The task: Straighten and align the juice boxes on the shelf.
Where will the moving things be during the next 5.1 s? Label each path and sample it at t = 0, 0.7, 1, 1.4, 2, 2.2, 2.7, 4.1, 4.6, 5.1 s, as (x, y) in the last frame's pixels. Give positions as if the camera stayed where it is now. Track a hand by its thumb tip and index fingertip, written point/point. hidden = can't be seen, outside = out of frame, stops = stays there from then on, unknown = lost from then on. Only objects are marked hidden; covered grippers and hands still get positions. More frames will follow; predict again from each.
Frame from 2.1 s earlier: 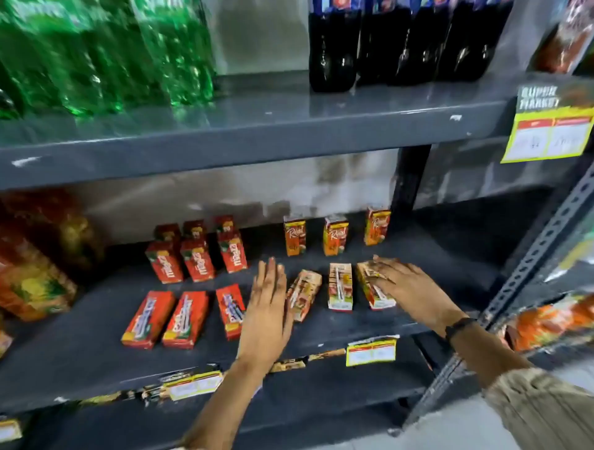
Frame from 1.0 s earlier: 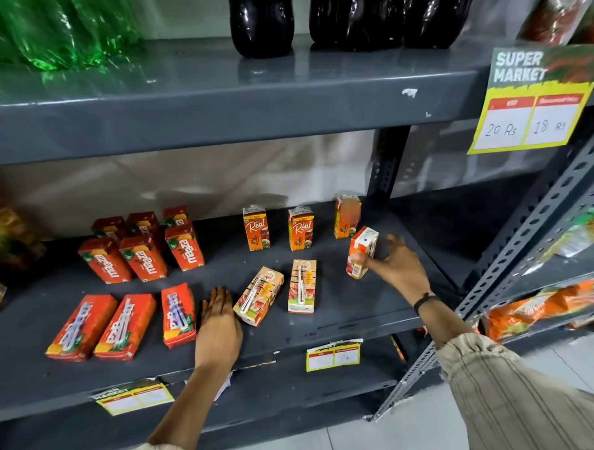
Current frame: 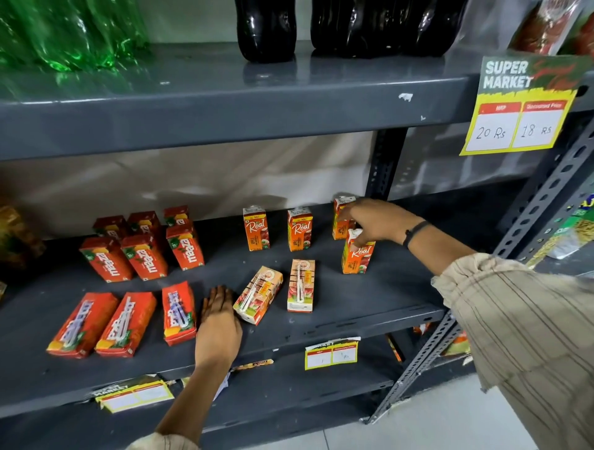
small orange Real juice box: (301, 285) (305, 258) (310, 259) (306, 267) (313, 254) stops
small orange Real juice box: (258, 295) (258, 295) (258, 295) (258, 295) (258, 295) (258, 295) (255, 299) (268, 273) (276, 260) (266, 261)
left hand: (229, 309)/(224, 284) (227, 312)/(224, 287) (227, 310)/(223, 286) (228, 312)/(225, 287) (230, 309)/(224, 284) (230, 309)/(224, 284) (229, 310)/(224, 284) (233, 305)/(226, 284) (235, 303)/(227, 287) (207, 308)/(204, 280)
right hand: (356, 244)/(338, 217) (303, 269)/(311, 245) (296, 266)/(324, 255) (284, 229)/(321, 252) (315, 245)/(300, 229) (318, 245)/(305, 228) (271, 283)/(247, 274) (253, 249)/(267, 235) (273, 249)/(261, 236) (234, 241)/(215, 219)

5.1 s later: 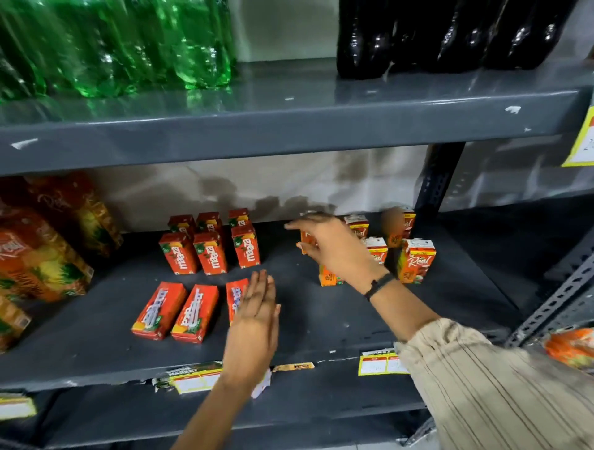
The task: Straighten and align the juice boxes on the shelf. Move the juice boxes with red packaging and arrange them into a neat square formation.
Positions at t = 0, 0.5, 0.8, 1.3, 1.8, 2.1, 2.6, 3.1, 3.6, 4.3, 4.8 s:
red Maaza juice box: (237, 299) (236, 306) (241, 275) (227, 285) (236, 286) (235, 280) (218, 280) stops
red Maaza juice box: (195, 313) (195, 313) (195, 313) (195, 313) (195, 313) (195, 313) (190, 314) (185, 292) (164, 303) (167, 291) (147, 295)
left hand: (276, 304)/(271, 278) (122, 320)/(120, 300) (128, 323)/(129, 302) (126, 322)/(130, 305) (127, 320)/(129, 300) (127, 321)/(128, 300) (126, 320)/(128, 301) (126, 321)/(128, 300) (126, 318)/(128, 299) (123, 318)/(127, 301) (121, 322)/(126, 303)
right hand: (303, 242)/(286, 221) (259, 327)/(234, 321) (236, 278)/(258, 266) (217, 269)/(269, 263) (231, 267)/(246, 255) (243, 274)/(239, 254) (192, 322)/(174, 321) (175, 293)/(202, 269) (152, 264)/(189, 280) (185, 283)/(182, 263) (148, 318)/(133, 317)

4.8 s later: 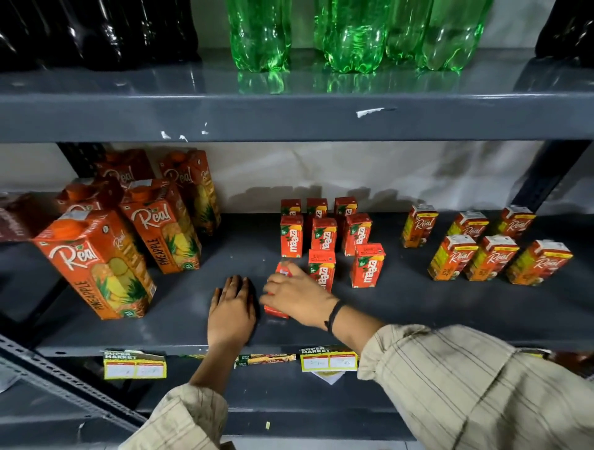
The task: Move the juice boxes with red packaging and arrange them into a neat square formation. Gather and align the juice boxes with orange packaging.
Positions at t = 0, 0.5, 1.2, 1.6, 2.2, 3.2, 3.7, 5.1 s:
small orange Real juice box: (538, 263) (538, 263) (538, 263) (538, 263) (538, 263) (538, 263) (538, 263) (516, 258)
red Maaza juice box: (368, 265) (368, 265) (368, 265) (368, 265) (348, 270) (349, 303) stops
red Maaza juice box: (321, 269) (321, 269) (321, 269) (321, 269) (324, 270) (321, 305) stops
red Maaza juice box: (279, 289) (281, 271) (280, 269) (281, 268) (289, 272) (289, 303) stops
left hand: (250, 298)/(245, 281) (249, 297)/(245, 279) (249, 293)/(245, 274) (259, 295)/(242, 270) (308, 297)/(296, 276) (313, 336)/(297, 309) (320, 279)/(276, 223) (479, 278)/(452, 250)
right hand: (284, 296)/(265, 294) (272, 271)/(280, 241) (278, 262)/(271, 236) (348, 239)/(359, 215) (340, 293)/(347, 268) (326, 333)/(339, 304) (400, 287)/(417, 252) (508, 276)/(514, 253)

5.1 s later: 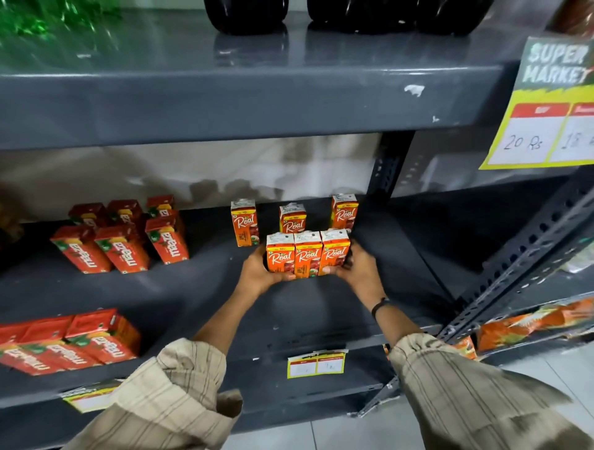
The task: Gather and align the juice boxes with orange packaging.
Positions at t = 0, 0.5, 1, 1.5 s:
small orange Real juice box: (334, 251) (335, 267) (335, 297) (334, 301)
small orange Real juice box: (307, 254) (307, 270) (304, 302) (303, 306)
small orange Real juice box: (280, 256) (278, 272) (271, 306) (270, 312)
left hand: (294, 278)/(276, 247) (297, 296)/(281, 263) (293, 331)/(273, 293) (292, 335)/(260, 272)
right hand: (325, 272)/(337, 245) (324, 289)/(337, 261) (322, 322)/(334, 290) (328, 308)/(352, 270)

